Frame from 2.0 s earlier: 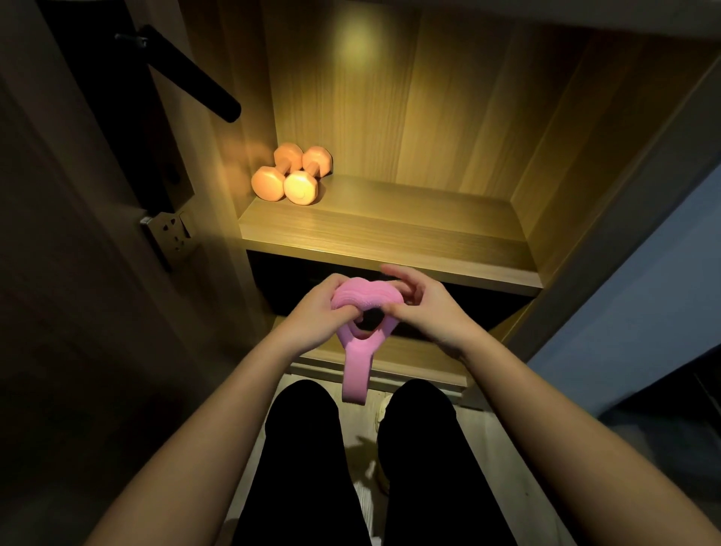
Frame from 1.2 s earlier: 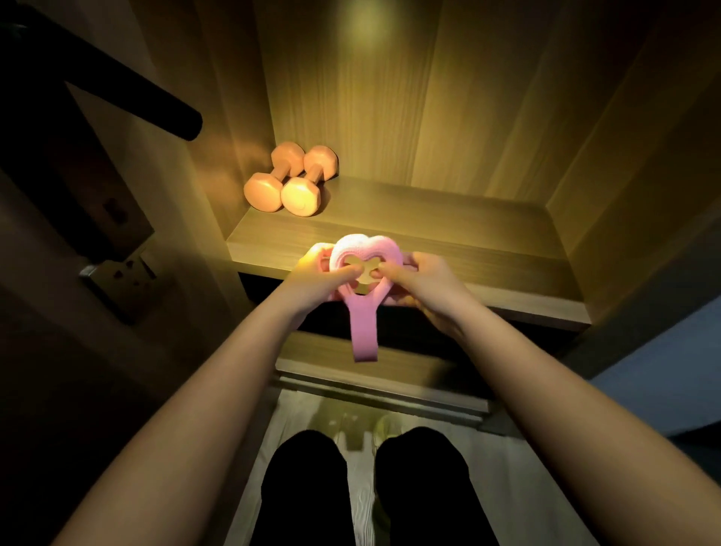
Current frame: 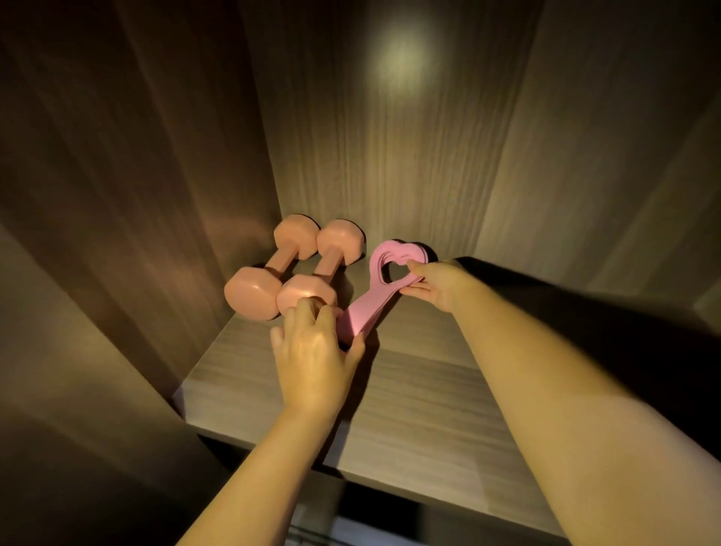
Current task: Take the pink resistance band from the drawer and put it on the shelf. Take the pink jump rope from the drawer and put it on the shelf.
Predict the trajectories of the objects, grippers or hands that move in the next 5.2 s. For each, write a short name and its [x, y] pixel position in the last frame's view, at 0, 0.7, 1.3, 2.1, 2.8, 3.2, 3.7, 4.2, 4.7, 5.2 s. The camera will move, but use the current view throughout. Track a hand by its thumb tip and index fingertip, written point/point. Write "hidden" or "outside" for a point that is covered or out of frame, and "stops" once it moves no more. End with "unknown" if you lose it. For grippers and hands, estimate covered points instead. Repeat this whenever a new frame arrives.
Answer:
left hand: [356, 334]/[333, 323] [360, 348]/[353, 298] [358, 328]/[342, 298] [392, 467]/[369, 380] outside/[492, 542] unknown
right hand: [402, 269]/[403, 268] [402, 260]/[408, 265] [408, 258]/[415, 271] [504, 443]/[503, 370] outside/[672, 535] unknown

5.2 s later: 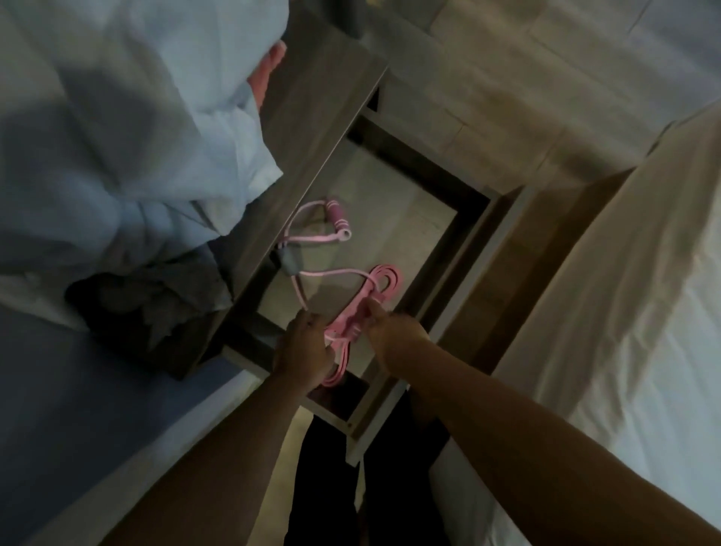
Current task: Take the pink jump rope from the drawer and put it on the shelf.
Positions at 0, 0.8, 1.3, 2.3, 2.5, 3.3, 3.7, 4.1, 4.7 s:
pink folded flat loop band: [359, 321] [352, 319] [359, 332] [361, 326] [356, 331] [518, 389] [475, 389] [461, 382] [365, 315]
pink figure-eight rope with foam handles: [315, 268] [308, 267] [309, 265] [317, 272] [315, 272] [333, 437] [348, 476] [308, 480] [255, 526]
wooden drawer with black handle: [370, 270] [370, 270] [370, 270] [370, 270] [370, 270] [370, 270] [370, 270] [359, 253] [322, 237]
left hand: [330, 345]/[326, 317] [315, 325]/[307, 327] [305, 321]/[303, 320] [286, 309]/[287, 314] [288, 299]/[286, 307] [273, 433]/[268, 426] [329, 468]/[293, 475] [253, 458]/[256, 486] [186, 461]/[182, 497]
right hand: [380, 342]/[361, 315] [366, 330]/[343, 297] [370, 328]/[348, 302] [358, 324]/[337, 304] [359, 338]/[331, 312] [476, 389]/[481, 353] [467, 363]/[456, 375] [444, 352]/[437, 368] [342, 292]/[334, 305]

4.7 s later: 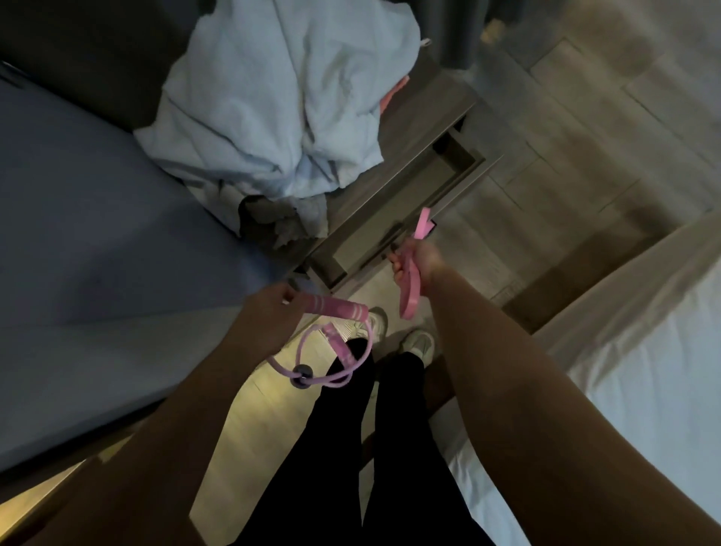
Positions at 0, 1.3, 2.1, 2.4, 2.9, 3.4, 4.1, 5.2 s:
pink folded flat loop band: [412, 265] [380, 244] [392, 251] [406, 302] [313, 412] outside outside outside
pink figure-eight rope with foam handles: [324, 342] [329, 298] [321, 307] [319, 328] [234, 496] outside outside outside
wooden drawer with black handle: [394, 214] [393, 199] [386, 196] [386, 196] [386, 196] [386, 196] hidden hidden
left hand: [303, 292]/[300, 306] [311, 273]/[308, 286] [310, 276]/[302, 287] [301, 324]/[298, 340] [198, 462]/[194, 478] outside outside outside
right hand: [401, 246]/[394, 253] [379, 225]/[376, 224] [389, 229]/[381, 231] [400, 270]/[384, 276] [312, 392]/[298, 387] [146, 543]/[130, 507] outside outside

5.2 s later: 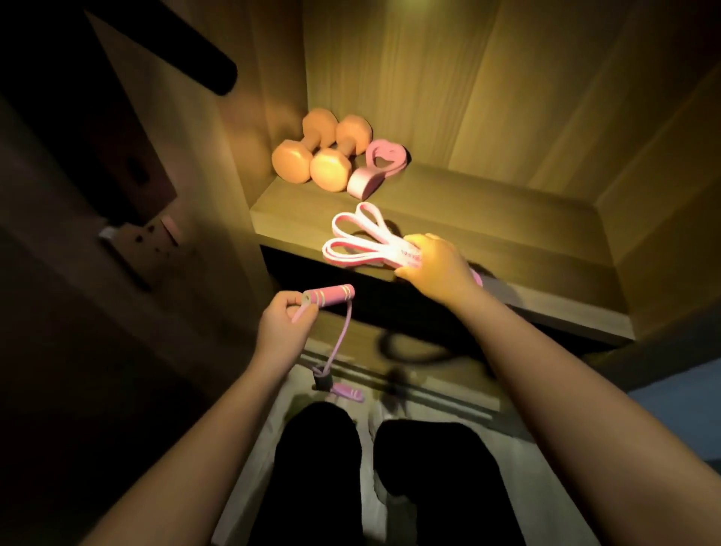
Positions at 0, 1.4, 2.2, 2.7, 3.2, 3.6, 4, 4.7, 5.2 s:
pink folded flat loop band: [400, 252] [318, 211] stops
pink figure-eight rope with foam handles: [331, 343] [296, 305] [392, 371] [410, 332] [402, 354] [332, 344] [343, 315] [380, 338] [399, 345]
left hand: [312, 304]/[308, 307] [281, 288]/[276, 286] [370, 337]/[374, 348] [361, 268]/[364, 267] [405, 257]/[391, 276] [358, 231]/[363, 246] [324, 166]/[347, 188] [239, 273]/[239, 299] [294, 291]/[303, 311]
right hand: [397, 273]/[404, 250] [332, 226]/[328, 203] [424, 247]/[418, 254] [429, 263]/[418, 261] [398, 306]/[417, 263] [398, 314]/[396, 321] [355, 376]/[371, 379] [482, 335]/[491, 342] [487, 335]/[492, 341]

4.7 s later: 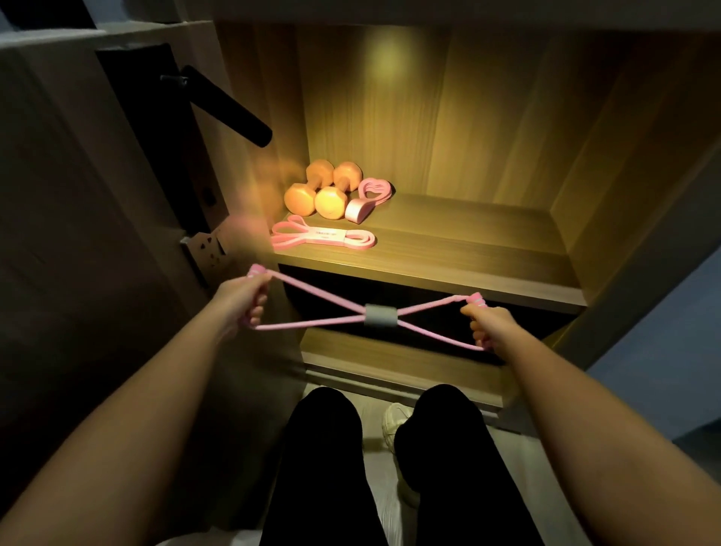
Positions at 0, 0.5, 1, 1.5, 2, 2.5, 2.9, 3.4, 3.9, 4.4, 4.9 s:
pink figure-eight rope with foam handles: [379, 316] [394, 319] [395, 324] [402, 321] [429, 268] [433, 269] [374, 246] [333, 220] [318, 219] stops
left hand: [270, 272]/[271, 290] [311, 282]/[318, 296] [389, 303]/[393, 312] [356, 319]/[358, 322] [405, 313]/[390, 287] [389, 276]/[393, 265] [340, 244]/[336, 235] [310, 207]/[299, 200] [285, 199]/[285, 195] [280, 201]/[281, 188] [285, 207]/[280, 183]
right hand: [461, 313]/[468, 316] [463, 310]/[467, 312] [397, 319]/[399, 317] [398, 316]/[400, 309] [442, 248]/[433, 252] [462, 258]/[458, 261] [396, 252]/[405, 249] [347, 223]/[356, 221] [330, 222]/[344, 219] [324, 230]/[324, 214] [326, 235]/[321, 219]

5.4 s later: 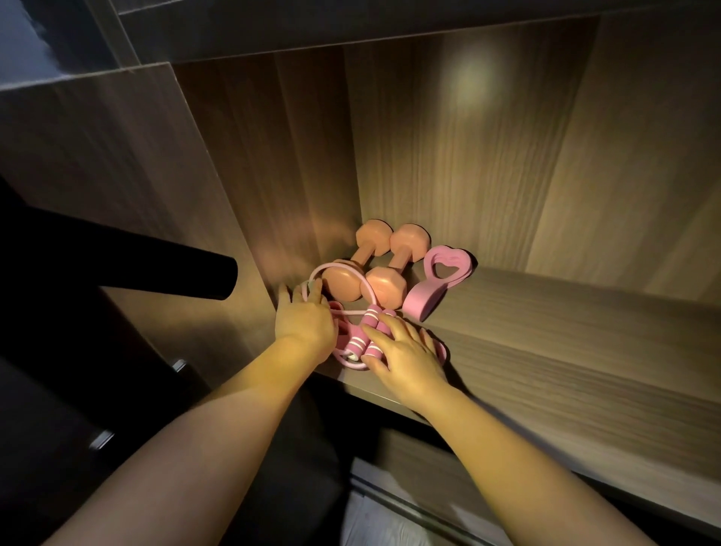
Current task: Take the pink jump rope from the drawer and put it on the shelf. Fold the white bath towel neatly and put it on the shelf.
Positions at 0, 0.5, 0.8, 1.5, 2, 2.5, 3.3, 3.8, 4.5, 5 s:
left hand: [331, 311]/[323, 292] [332, 311]/[323, 297] [355, 338]/[345, 302] [489, 466]/[459, 395] [634, 378]/[563, 314] outside unknown
right hand: [368, 351]/[364, 319] [371, 349]/[370, 315] [400, 361]/[402, 320] [557, 491]/[563, 400] outside outside unknown

